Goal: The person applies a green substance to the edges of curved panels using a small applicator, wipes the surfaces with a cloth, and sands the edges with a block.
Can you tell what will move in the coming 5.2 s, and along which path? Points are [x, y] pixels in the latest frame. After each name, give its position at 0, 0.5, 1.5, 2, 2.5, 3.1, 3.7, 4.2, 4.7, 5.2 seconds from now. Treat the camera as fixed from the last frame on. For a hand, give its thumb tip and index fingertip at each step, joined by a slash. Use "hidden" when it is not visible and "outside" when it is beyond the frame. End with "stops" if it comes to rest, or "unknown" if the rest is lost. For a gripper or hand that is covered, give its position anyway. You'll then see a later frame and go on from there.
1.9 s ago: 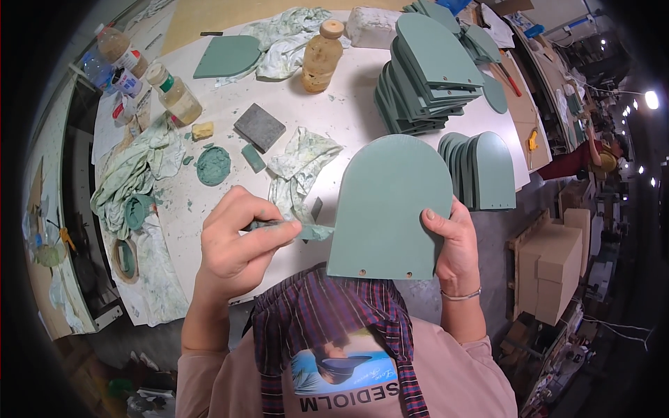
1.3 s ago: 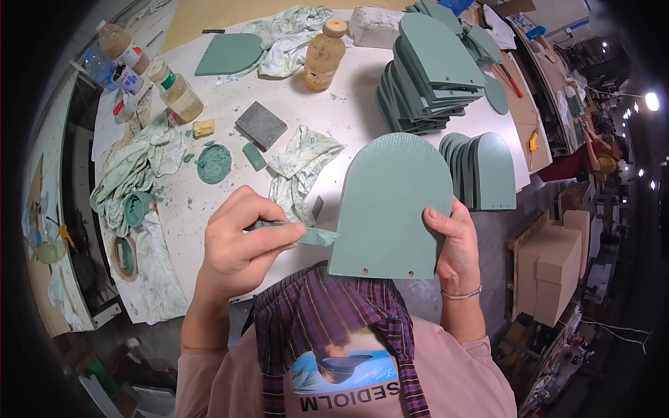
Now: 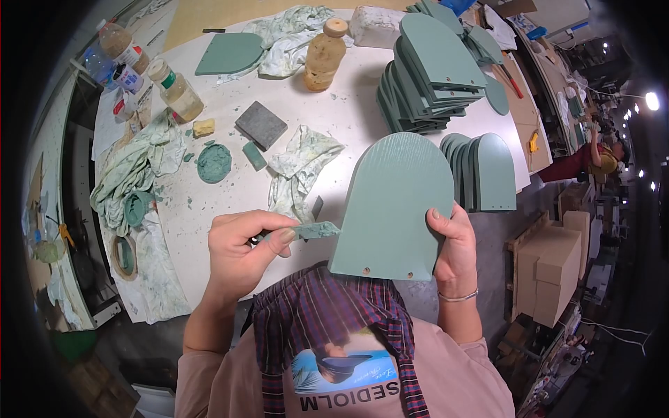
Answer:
green arched panel with two holes: [394, 208] hidden hidden [386, 217] [384, 216] [381, 205] [379, 200] [367, 189] [350, 182] [335, 154]
putty-covered metal blade: [304, 231] [305, 227] [305, 227] [294, 202] [302, 190] [201, 175] [200, 189] stops
green-stained white cloth: [303, 170] [303, 170] [303, 170] [303, 170] [303, 170] [303, 170] [302, 158] [297, 205] [276, 213] [276, 213]
left hand: [292, 233]/[295, 223] [290, 228]/[295, 226] [290, 229]/[291, 222] [279, 204]/[280, 198] [289, 194]/[291, 189] [202, 175]/[196, 166] [290, 172]/[287, 152] [285, 192]/[278, 187] [312, 171]/[310, 163] [288, 144]/[294, 140]

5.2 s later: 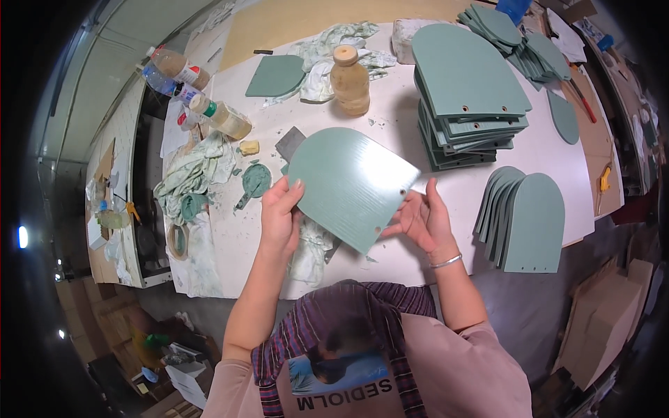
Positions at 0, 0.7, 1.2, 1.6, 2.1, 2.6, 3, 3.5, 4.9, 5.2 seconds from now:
green arched panel with two holes: [350, 188] [367, 202] [393, 191] [392, 197] [378, 218] [363, 246] [339, 246] [345, 240] stops
small green-coated sponge block: [285, 169] [285, 169] [289, 174] [251, 201] [181, 221] [185, 206] [192, 206] [221, 181] [241, 176] [242, 174]
left hand: [300, 178]/[309, 173] [299, 203]/[310, 200] [296, 179]/[284, 177] [253, 208]/[249, 198] [177, 230]/[168, 220] [190, 208]/[181, 200] [182, 206]/[183, 206] [215, 179]/[213, 175] [241, 177]/[238, 166] [242, 175]/[239, 165]
right hand: [433, 178]/[382, 190] [381, 231]/[374, 202] [404, 220]/[404, 191] [401, 227]/[401, 198] [392, 255]/[395, 214] [368, 283]/[384, 243] [344, 281]/[359, 244] [351, 273]/[364, 240] [356, 276]/[367, 241] [355, 277]/[368, 240]

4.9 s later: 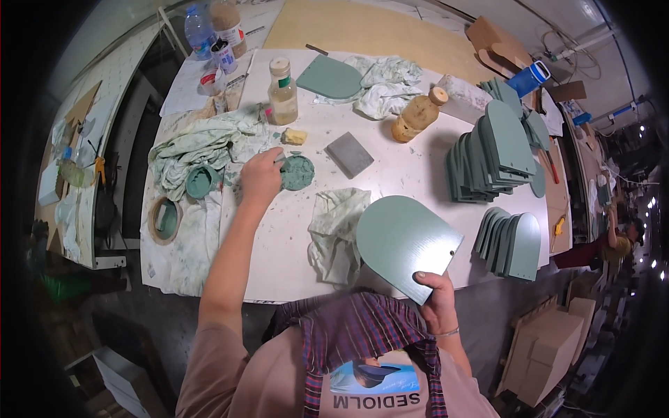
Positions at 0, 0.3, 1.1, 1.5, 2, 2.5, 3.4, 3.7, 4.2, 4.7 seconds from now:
green arched panel with two holes: [407, 246] [406, 244] [407, 244] [419, 225] [418, 217] [423, 221] [438, 218] [435, 217] [430, 217] [422, 222]
small green-coated sponge block: [285, 162] [285, 160] [277, 159] [291, 176] [278, 160] [284, 156] [391, 288] [391, 286] [387, 278] [355, 245]
left hand: [279, 163]/[280, 150] [279, 162]/[280, 149] [278, 162]/[273, 148] [281, 175]/[288, 166] [276, 164]/[274, 151] [287, 161]/[281, 150] [388, 289]/[393, 276] [384, 283]/[392, 270] [379, 278]/[387, 265] [356, 247]/[360, 230]
right hand: [419, 273]/[416, 247] [418, 274]/[417, 246] [418, 271]/[416, 246] [423, 252]/[421, 232] [421, 247]/[421, 223] [424, 251]/[424, 227] [430, 246]/[433, 224] [428, 248]/[432, 222] [424, 250]/[426, 225] [419, 260]/[420, 232]

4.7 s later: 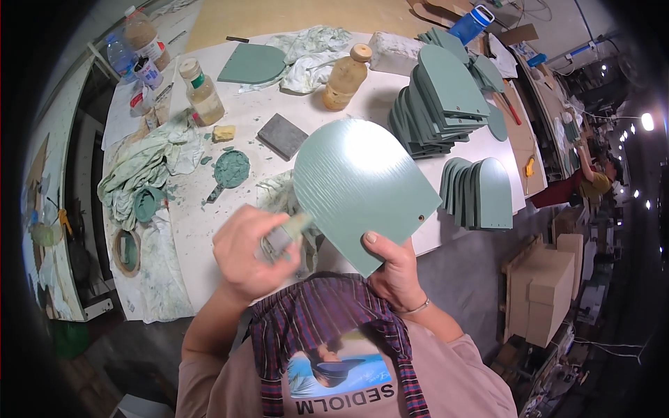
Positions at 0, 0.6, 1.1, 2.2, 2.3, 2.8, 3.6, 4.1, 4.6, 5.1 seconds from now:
green arched panel with two holes: [363, 191] [351, 207] [350, 214] [339, 191] [342, 186] [366, 186] [359, 192] [352, 199] [339, 218] [350, 201]
small green-coated sponge block: [285, 234] [253, 190] [253, 186] [286, 171] [286, 174] [279, 227] [281, 240] [271, 223] [272, 135] [271, 199]
left hand: [289, 236]/[284, 217] [254, 201]/[242, 178] [254, 201]/[244, 178] [277, 170]/[286, 162] [277, 171]/[285, 162] [271, 234]/[263, 209] [288, 240]/[279, 221] [267, 229]/[266, 206] [272, 148]/[268, 123] [271, 208]/[272, 186]
right hand: [366, 235]/[365, 202] [368, 249]/[361, 207] [370, 256]/[362, 212] [430, 206]/[387, 203] [372, 234]/[351, 206] [366, 228]/[363, 207] [367, 235]/[364, 207] [368, 241]/[357, 207] [360, 261]/[345, 225] [366, 247]/[360, 217]

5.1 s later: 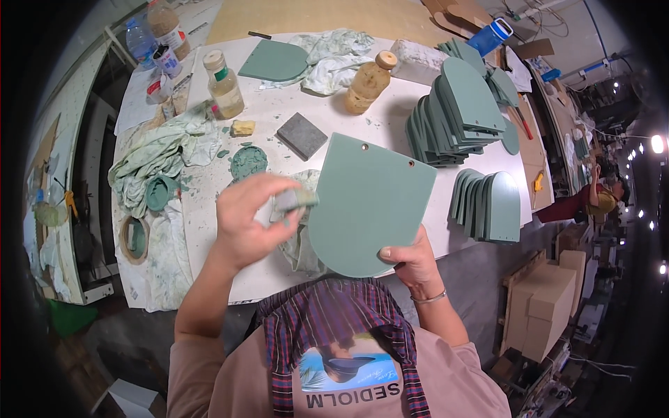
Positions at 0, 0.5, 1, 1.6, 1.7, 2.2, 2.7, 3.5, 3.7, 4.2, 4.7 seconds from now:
green arched panel with two holes: [369, 206] [374, 211] [372, 220] [370, 228] [368, 231] [382, 208] [387, 201] [400, 200] [395, 188] [388, 196] [368, 221]
green-stained white cloth: [298, 230] [298, 230] [298, 230] [298, 230] [298, 230] [298, 230] [298, 230] [294, 216] [358, 227] [357, 233] [344, 190]
small green-coated sponge block: [296, 200] [298, 206] [297, 203] [298, 202] [292, 171] [312, 258] [303, 256] [247, 173] stops
left hand: [293, 208]/[297, 186] [296, 211]/[300, 190] [295, 212]/[297, 190] [291, 201]/[297, 181] [288, 180]/[294, 158] [313, 258]/[318, 240] [303, 255]/[307, 240] [290, 228]/[293, 212] [334, 243]/[339, 228] [332, 216]/[326, 202] [337, 159]/[328, 147]
right hand: [381, 251]/[377, 222] [390, 252]/[384, 226] [401, 258]/[382, 219] [405, 264]/[383, 222] [403, 265]/[381, 223] [409, 249]/[395, 211] [407, 242]/[398, 216] [409, 234]/[405, 211] [394, 226]/[391, 210] [387, 237]/[384, 218] [370, 258]/[366, 239]

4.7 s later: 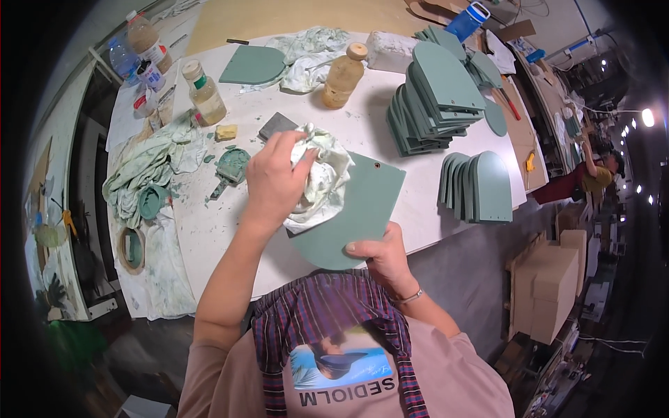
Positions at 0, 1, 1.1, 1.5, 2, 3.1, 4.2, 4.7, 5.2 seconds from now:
green arched panel with two holes: [348, 209] [351, 233] [348, 233] [339, 235] [346, 229] [363, 222] [376, 207] [369, 214] [348, 222]
green-stained white cloth: [319, 180] [366, 206] [365, 202] [361, 192] [366, 188] [314, 196] [304, 210] [321, 192] [325, 187]
left hand: [311, 151]/[302, 140] [362, 188]/[355, 183] [357, 183]/[354, 179] [344, 169]/[349, 163] [355, 171]/[349, 171] [303, 173]/[298, 183] [296, 186]/[293, 197] [313, 180]/[306, 191] [320, 166]/[307, 173]
right hand: [353, 246]/[348, 228] [353, 222]/[355, 218] [351, 223]/[353, 219] [339, 217]/[340, 216] [351, 224]/[348, 220] [383, 227]/[377, 217] [403, 212]/[396, 202] [390, 219]/[383, 207] [362, 209]/[357, 210]

